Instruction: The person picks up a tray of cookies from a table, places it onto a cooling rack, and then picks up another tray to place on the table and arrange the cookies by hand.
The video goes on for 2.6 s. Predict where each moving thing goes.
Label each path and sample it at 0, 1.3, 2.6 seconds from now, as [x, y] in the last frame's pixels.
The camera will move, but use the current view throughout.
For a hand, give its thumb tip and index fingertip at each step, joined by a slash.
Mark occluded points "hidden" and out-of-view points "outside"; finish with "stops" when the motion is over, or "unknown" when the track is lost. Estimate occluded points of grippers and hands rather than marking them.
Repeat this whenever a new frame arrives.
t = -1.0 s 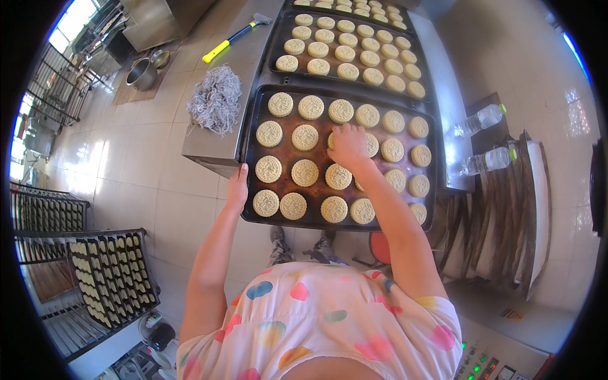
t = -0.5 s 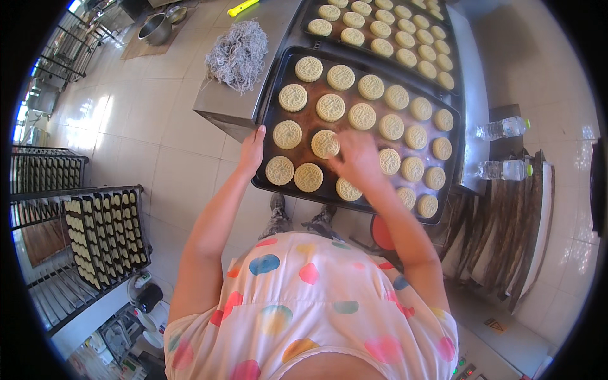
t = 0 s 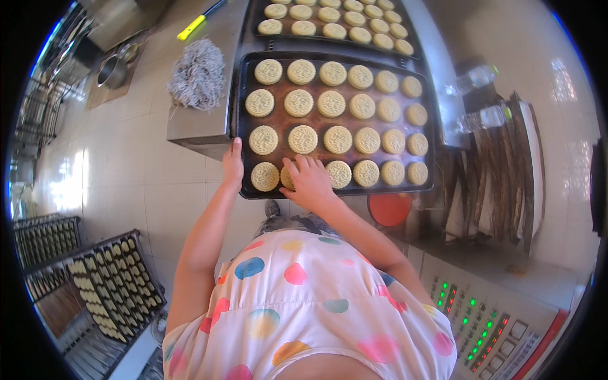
black baking tray of cookies: [336, 125] [338, 126] [347, 99]
left hand: [236, 139]/[243, 141] [233, 168]/[246, 182] [224, 135]/[232, 140]
right hand: [285, 189]/[288, 160] [433, 197]/[426, 196] [429, 149]/[421, 150]

